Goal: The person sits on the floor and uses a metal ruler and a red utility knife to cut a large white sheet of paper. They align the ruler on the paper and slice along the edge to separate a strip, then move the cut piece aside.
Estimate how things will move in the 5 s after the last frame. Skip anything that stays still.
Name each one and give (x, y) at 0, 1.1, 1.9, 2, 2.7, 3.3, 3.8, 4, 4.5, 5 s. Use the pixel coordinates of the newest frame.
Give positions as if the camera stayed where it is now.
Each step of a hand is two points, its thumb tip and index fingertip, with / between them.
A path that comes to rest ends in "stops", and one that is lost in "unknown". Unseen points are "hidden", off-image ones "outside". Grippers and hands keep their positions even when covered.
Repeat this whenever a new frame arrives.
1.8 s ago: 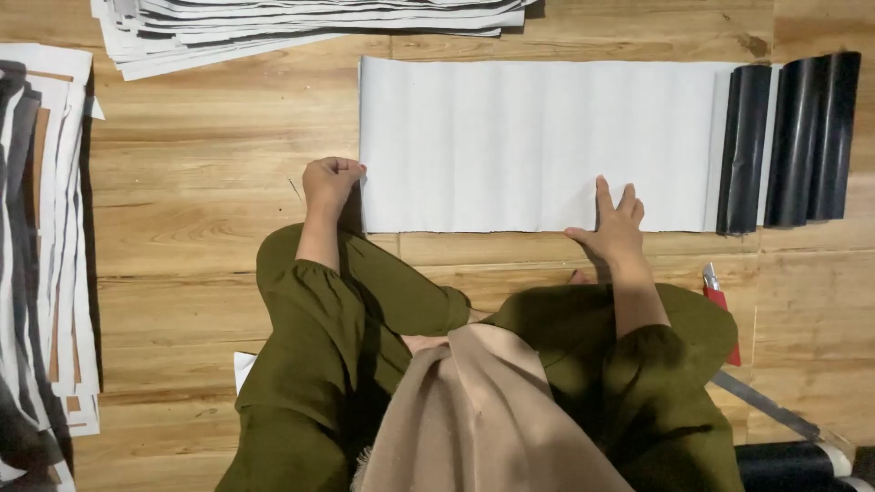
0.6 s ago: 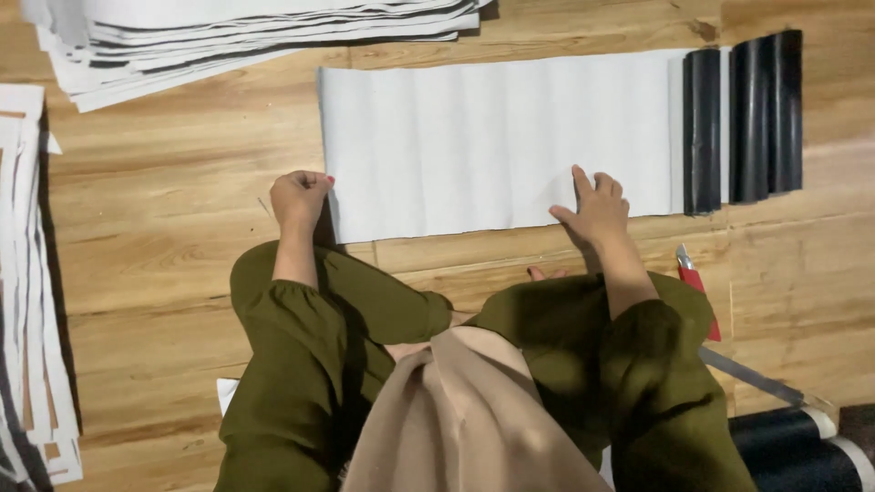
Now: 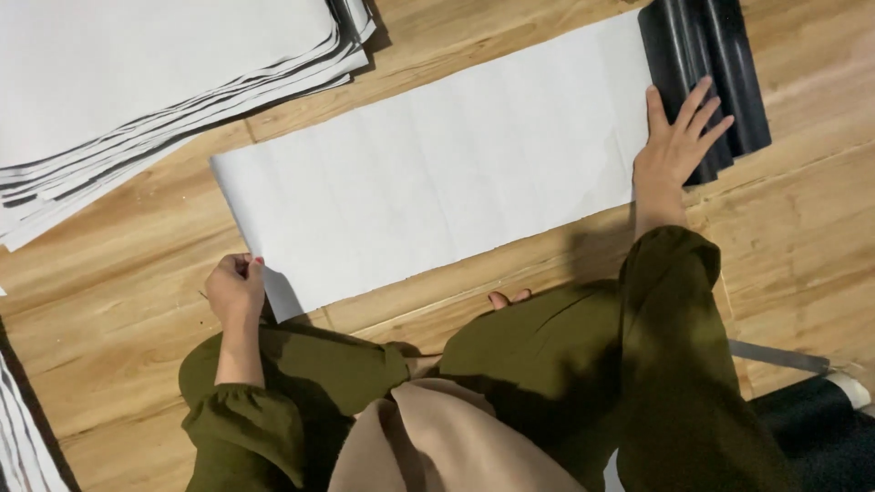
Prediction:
metal ruler: (777, 357) (777, 357) (777, 357) (777, 357) (777, 357) (777, 357) (740, 368) (735, 366) (753, 343) (637, 172)
long white sheet with black rolled end: (479, 154) (472, 164) (461, 177) (461, 177) (461, 177) (461, 177) (461, 177) (461, 177) (461, 166) (465, 157)
left hand: (251, 262)/(252, 264) (256, 262)/(251, 261) (197, 297)/(182, 285) (159, 355)/(142, 347) (238, 480)/(207, 487) (156, 457)/(133, 457) (165, 317)/(144, 310) (208, 271)/(202, 269) (243, 263)/(250, 263) (244, 257)/(248, 256)
right hand: (672, 150)/(653, 86) (501, 189)/(507, 136) (426, 297)/(403, 262) (425, 296)/(402, 262) (436, 288)/(420, 252) (722, 384)/(746, 354) (703, 367)/(709, 346) (700, 365)/(704, 350) (748, 347)/(746, 331) (634, 177)/(658, 177)

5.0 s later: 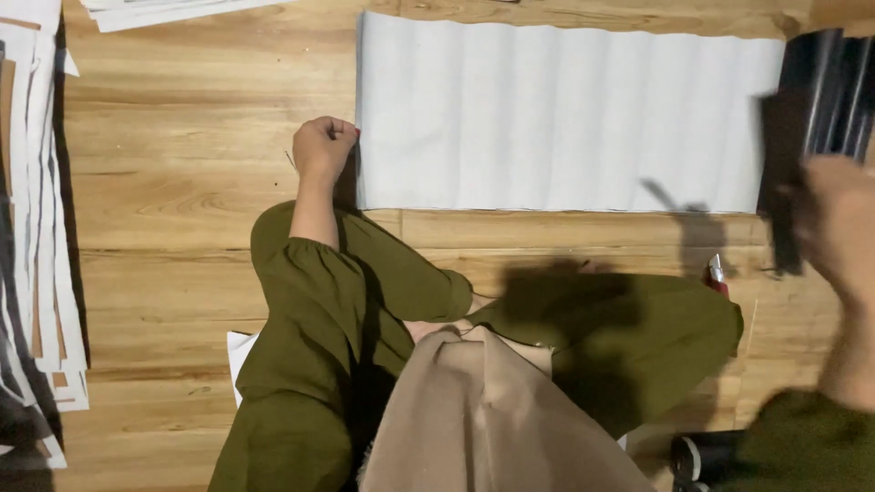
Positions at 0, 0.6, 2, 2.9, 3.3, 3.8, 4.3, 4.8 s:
metal ruler: (782, 184) (609, 125) (607, 119) (506, 163) (666, 235) (675, 238) stops
left hand: (349, 136)/(353, 136) (351, 137)/(354, 130) (354, 139)/(351, 134) (354, 142)/(353, 136) (356, 140)/(353, 137) (353, 137)/(350, 132) (210, 324)/(188, 320) (258, 362)/(234, 358)
right hand: (780, 187)/(801, 195) (496, 190)/(508, 151) (619, 174)/(650, 160) (544, 189)/(551, 181) (678, 242)/(682, 221) (588, 234)/(584, 207) stops

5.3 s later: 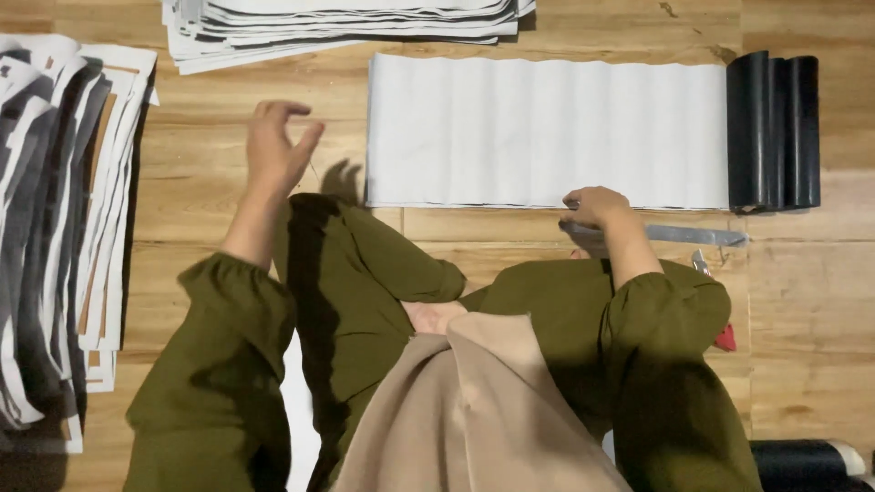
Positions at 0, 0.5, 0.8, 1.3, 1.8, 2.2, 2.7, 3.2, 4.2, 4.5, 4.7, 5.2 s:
white rectangular cut sheet: hidden outside outside outside (491, 125) (498, 129) (551, 128) (538, 119) (518, 121) stops
left hand: (319, 126)/(306, 110) (429, 23)/(443, 5) (447, 23)/outside outside (538, 198)/(542, 173) (346, 136)/(330, 116) (368, 128)/(360, 123) (369, 132)/(372, 133) (363, 144)/(364, 138) (371, 135)/(367, 133) stops
right hand: (557, 215)/(567, 203) (563, 229)/(568, 174) (549, 208)/(561, 181) (550, 207)/(562, 183) (613, 153)/(603, 183) (636, 167)/(640, 180) (706, 159)/(711, 171) (679, 146)/(702, 123) (417, 171)/(421, 135) stops

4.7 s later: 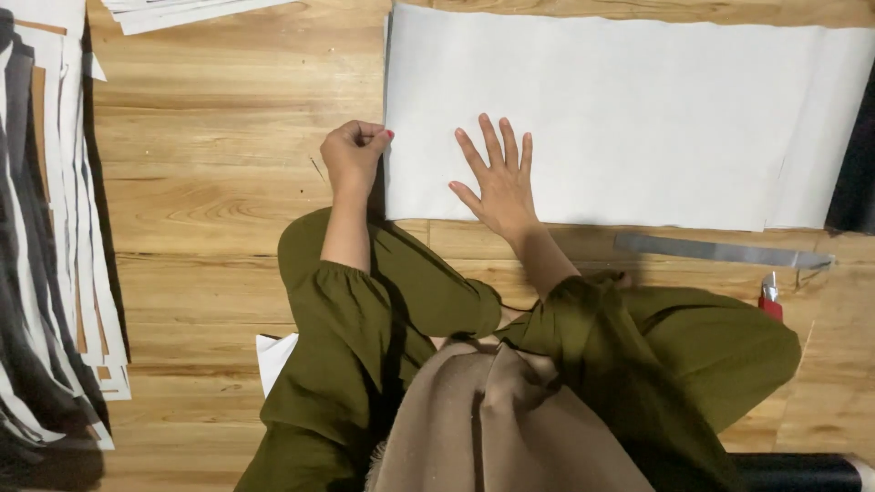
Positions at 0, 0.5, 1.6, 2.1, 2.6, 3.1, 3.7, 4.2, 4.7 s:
white rectangular cut sheet: (588, 123) (588, 121) (594, 120) (530, 118) (493, 123) (498, 126) (502, 126) (498, 125) (516, 117)
left hand: (386, 136)/(385, 133) (389, 132)/(380, 128) (361, 120)/(360, 122) (298, 130)/(290, 131) (278, 139)/(271, 136) (273, 148)/(268, 148) (269, 149)/(268, 148) (269, 147)/(263, 152) (363, 98)/(319, 56)
right hand: (450, 181)/(457, 131) (450, 181)/(457, 131) (686, 148)/(729, 114) (683, 136)/(704, 131) (661, 128)/(673, 135) (656, 126)/(666, 134) (654, 132)/(674, 137) (643, 132)/(686, 132) (644, 130)/(689, 133)

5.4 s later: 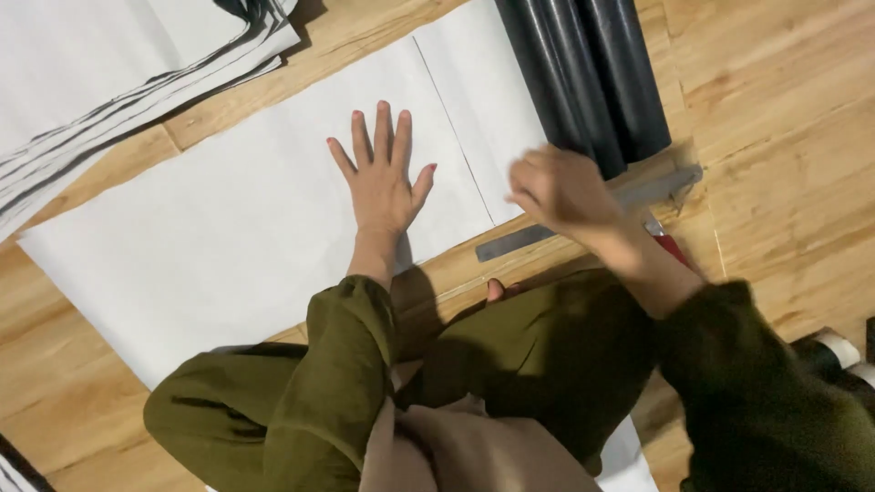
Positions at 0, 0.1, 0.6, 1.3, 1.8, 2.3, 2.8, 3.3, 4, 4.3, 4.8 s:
metal ruler: (615, 204) (615, 204) (600, 229) (428, 132) (432, 136) (436, 134) (441, 135) (444, 132) (450, 124) stops
left hand: (433, 163)/(407, 113) (438, 164)/(409, 112) (439, 202)/(413, 114) (437, 201)/(401, 110) (438, 202)/(420, 106) (444, 201)/(422, 105) (467, 203)/(428, 114) (471, 196)/(434, 108) stops
right hand: (509, 191)/(523, 193) (565, 245)/(558, 211) (568, 257)/(567, 241) (467, 146)/(460, 119) (476, 193)/(466, 138) (488, 183)/(477, 115) (490, 182)/(478, 109) stops

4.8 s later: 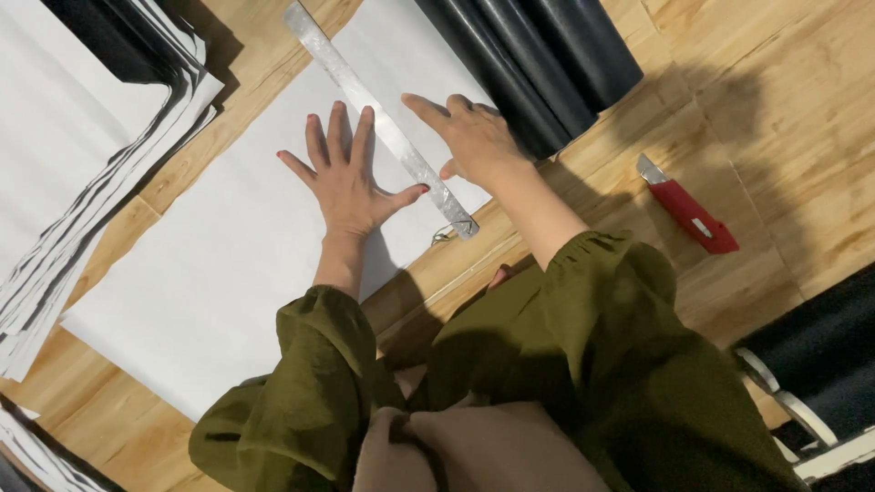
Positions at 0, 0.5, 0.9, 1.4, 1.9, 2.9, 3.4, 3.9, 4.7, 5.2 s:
metal ruler: (381, 120) (383, 123) (386, 123) (389, 131) (381, 117) (379, 117) (378, 121) (385, 125) (405, 143) (401, 141)
red utility knife: (688, 206) (688, 206) (688, 206) (687, 211) (517, 139) (375, 82) (366, 83) (364, 82) (488, 231) (503, 261)
left hand: (430, 188)/(368, 110) (430, 188)/(369, 108) (427, 191)/(371, 103) (432, 189)/(362, 94) (431, 183)/(353, 82) (429, 185)/(350, 82) (429, 182)/(355, 84) stops
right hand: (445, 175)/(407, 96) (446, 178)/(410, 97) (448, 176)/(416, 98) (671, 230)/(708, 208) (521, 117)/(482, 126) (384, 112)/(354, 57) (377, 110)/(350, 59) (374, 107)/(345, 55) (488, 255)/(472, 207) (517, 280)/(493, 243)

